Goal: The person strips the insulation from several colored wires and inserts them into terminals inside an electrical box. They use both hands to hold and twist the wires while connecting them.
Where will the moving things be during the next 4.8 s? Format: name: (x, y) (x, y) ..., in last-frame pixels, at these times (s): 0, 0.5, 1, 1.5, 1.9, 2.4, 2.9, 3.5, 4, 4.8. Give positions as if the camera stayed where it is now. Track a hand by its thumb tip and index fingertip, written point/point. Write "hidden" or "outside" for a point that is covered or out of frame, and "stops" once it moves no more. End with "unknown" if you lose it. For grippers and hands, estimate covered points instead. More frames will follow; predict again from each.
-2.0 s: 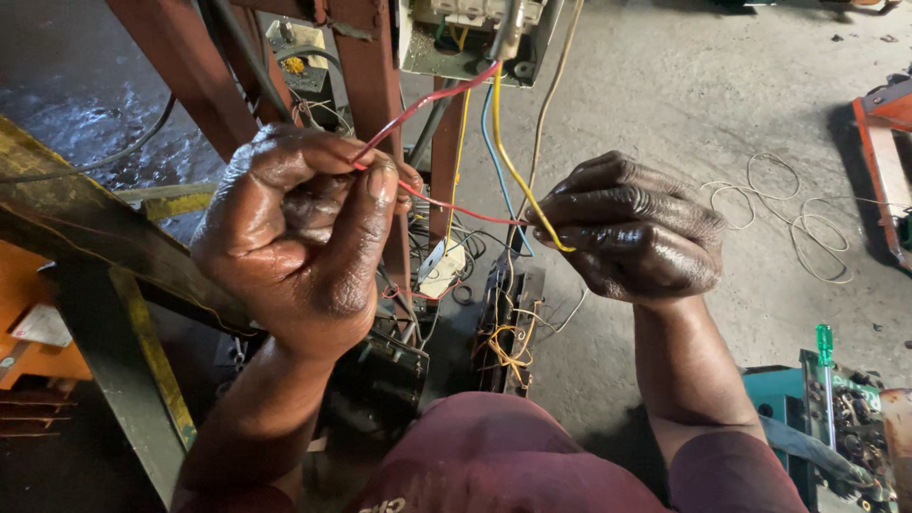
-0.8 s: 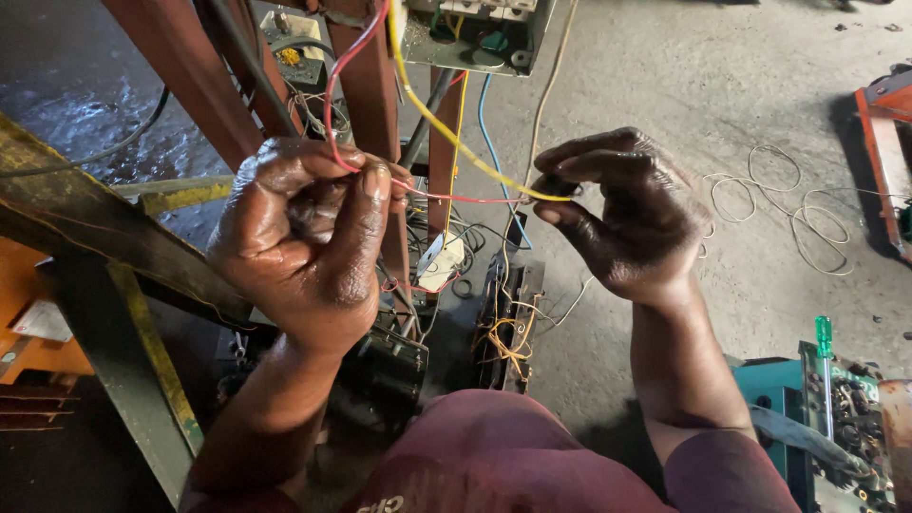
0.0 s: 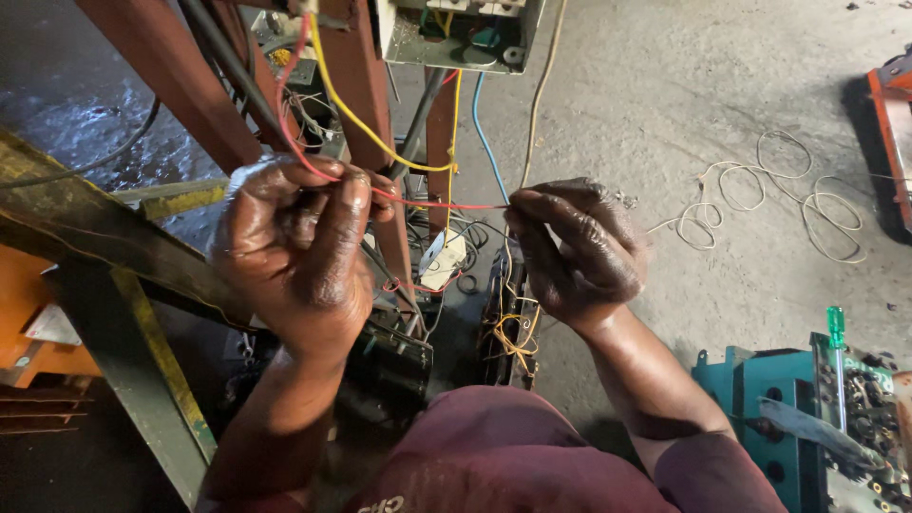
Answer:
red wire: (316, 171) (321, 178) (325, 186) (338, 196) (333, 194) (339, 219) (337, 237) (358, 246) (375, 207) (385, 211)
left hand: (352, 186)/(327, 184) (480, 244)/(477, 231) (485, 253)/(484, 239) (497, 252)/(486, 235) (500, 252)/(500, 235) (505, 259)/(502, 243) (517, 267)/(507, 252) (522, 267)/(511, 254) (537, 261)/(532, 238) (541, 272)/(533, 245)
right hand: (514, 208)/(530, 194) (503, 244)/(514, 227) (518, 240)/(520, 234) (511, 248)/(517, 234) (536, 265)/(530, 248) (538, 266)/(529, 254) (525, 268)/(518, 261) (523, 273)/(524, 263) (557, 251)/(549, 235) (550, 260)/(556, 252)

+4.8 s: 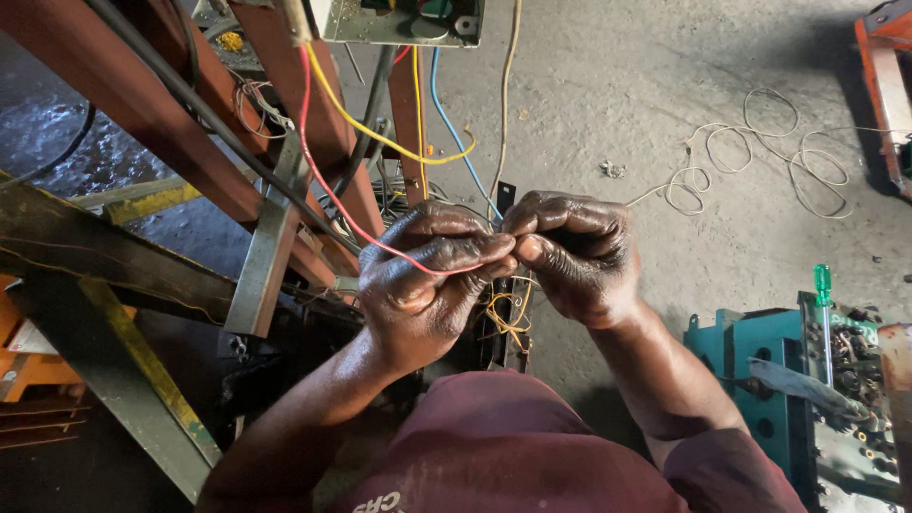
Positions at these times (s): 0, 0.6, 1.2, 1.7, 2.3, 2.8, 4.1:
red wire: (339, 208) (269, 214) (297, 205) (350, 191) (346, 217) (355, 227) (361, 240)
yellow wire: (370, 134) (309, 158) (332, 164) (393, 168) (399, 192) (431, 191) (443, 201)
left hand: (515, 263)/(503, 236) (447, 248)/(446, 228) (461, 256)/(457, 239) (476, 229)/(475, 214) (479, 267)/(482, 244) (484, 266)/(488, 248) (482, 273)/(489, 263)
right hand: (525, 249)/(531, 239) (429, 162)/(429, 147) (456, 162)/(456, 151) (482, 220)/(482, 209) (501, 235)/(497, 229) (532, 228)/(524, 223) (542, 270)/(533, 254)

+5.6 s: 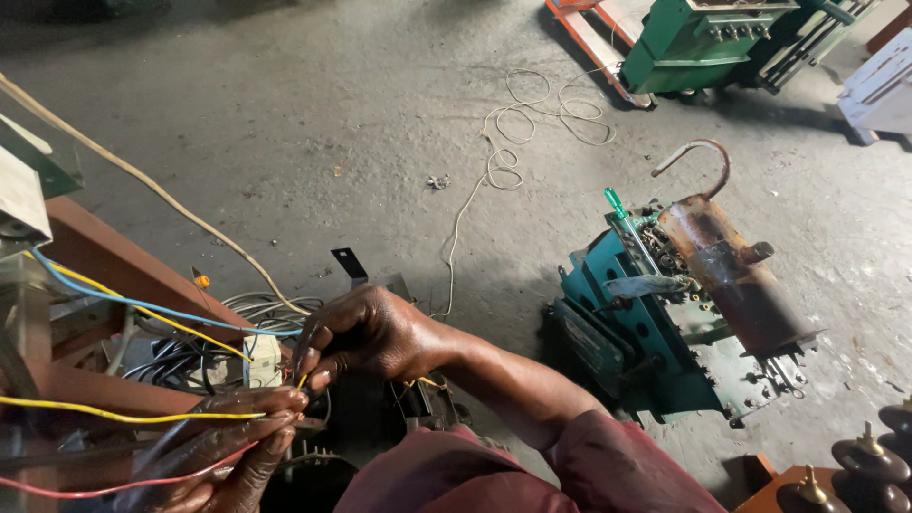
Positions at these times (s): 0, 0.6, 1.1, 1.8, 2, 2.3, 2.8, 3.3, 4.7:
red wire: (121, 487) (141, 453) (152, 391) outside outside outside outside outside hidden
yellow wire: (150, 419) (169, 379) (156, 329) (79, 205) (73, 176) (119, 207) (85, 240) (103, 233) (86, 261)
left hand: (284, 433)/(286, 414) (298, 407)/(290, 391) (286, 388)/(279, 381) outside outside outside outside outside outside
right hand: (313, 385)/(304, 373) (352, 389)/(316, 348) (249, 387)/(242, 365) (57, 148)/(41, 147) (63, 125)/(44, 113) (105, 200)/(101, 207) (62, 213)/(54, 226) (98, 211)/(87, 216) (90, 228)/(69, 231)

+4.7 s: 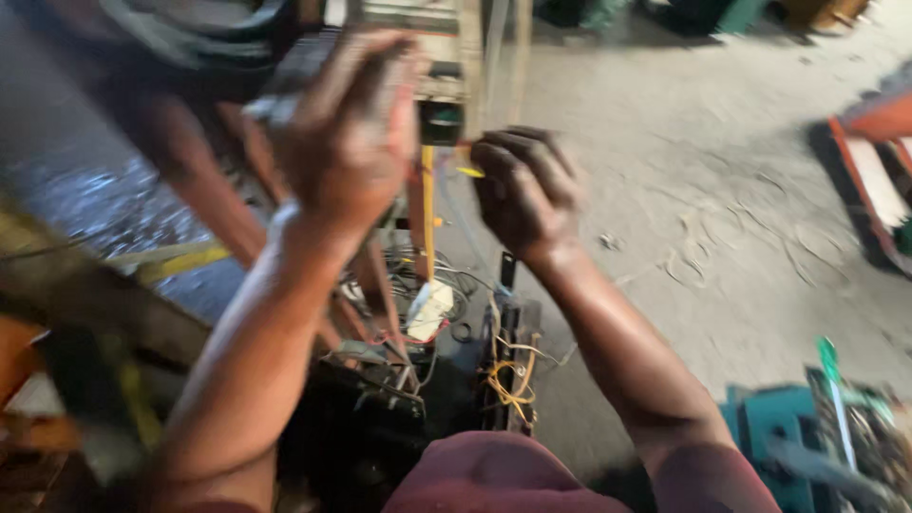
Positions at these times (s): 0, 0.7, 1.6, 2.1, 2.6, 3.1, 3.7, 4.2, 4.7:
red wire: hidden (318, 135) (388, 136) (394, 131) (390, 127) (387, 129) (341, 184) (307, 183) (272, 182)
yellow wire: (470, 172) (427, 182) (439, 176) (429, 175) (422, 171) (416, 172) (413, 176) (399, 176) (386, 177)
left hand: (408, 67)/(413, 54) (354, 125)/(368, 112) (401, 77)/(414, 59) (410, 79)/(419, 69) (412, 82)/(418, 67) (407, 82)/(412, 68) (392, 82)/(398, 69) unknown
right hand: (483, 153)/(480, 149) (447, 184)/(449, 154) (463, 152)/(469, 147) (458, 151)/(463, 145) (454, 150)/(459, 146) (456, 146)/(459, 141) (451, 164)/(459, 150) (404, 205)/(397, 178) (422, 181)/(419, 140)

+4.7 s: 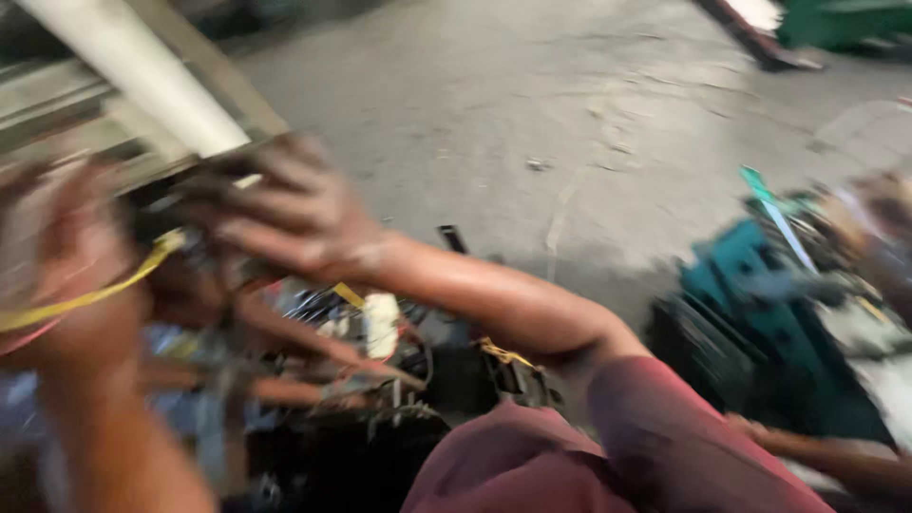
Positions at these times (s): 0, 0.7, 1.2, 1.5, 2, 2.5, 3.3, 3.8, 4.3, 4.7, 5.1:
red wire: (26, 339) (101, 249) (105, 244) (86, 237) (63, 248) stops
yellow wire: (107, 291) (87, 290) (86, 297) (14, 320) (14, 320) (14, 320) (56, 301) (63, 298) (89, 289) stops
left hand: (108, 204)/(106, 187) (141, 163)/(107, 152) (130, 177)/(86, 147) (115, 198)/outside (62, 339)/outside (136, 342)/(110, 320) (180, 228)/(157, 217) (180, 224)/(164, 215) (200, 221)/(183, 211) (206, 214)/(187, 206) (210, 212)/(190, 202)
right hand: (225, 242)/(184, 209) (218, 203)/(203, 188) (224, 200)/(215, 188) (258, 211)/(264, 175) (322, 262)/(329, 246) (355, 302)/(360, 293) (406, 294)/(414, 286) (413, 303)/(420, 291) (415, 307)/(423, 298) (410, 306)/(419, 299) (347, 269)/(355, 265)

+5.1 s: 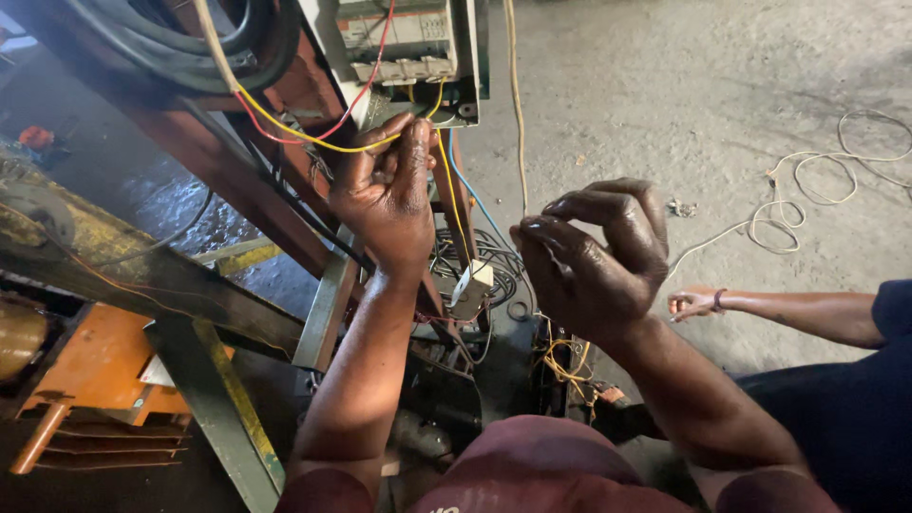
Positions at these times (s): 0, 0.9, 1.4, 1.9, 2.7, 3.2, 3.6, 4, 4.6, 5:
red wire: (339, 123) (340, 102) (345, 102) (339, 105) (335, 103) (330, 105) (326, 104) (320, 97) (311, 94) (333, 86)
yellow wire: (342, 150) (317, 138) (327, 136) (321, 137) (323, 134) (313, 131) (304, 127) (311, 123) (318, 122) (324, 121)
left hand: (419, 129)/(408, 116) (343, 109)/(337, 108) (363, 85)/(360, 93) (359, 69)/(358, 81) (361, 64)/(359, 74) (362, 55)/(358, 60) (381, 69)/(367, 54) (401, 73)/(372, 46) (413, 94)/(390, 82) (420, 101)/(398, 93)
right hand: (520, 226)/(537, 226) (475, 152)/(490, 149) (466, 134)/(470, 122) (445, 121)/(441, 90) (460, 107)/(455, 84) (408, 95)/(381, 34) (399, 79)/(380, 35) (400, 53)/(380, 20) (393, 42)/(371, 16) (415, 18)/(397, 1)

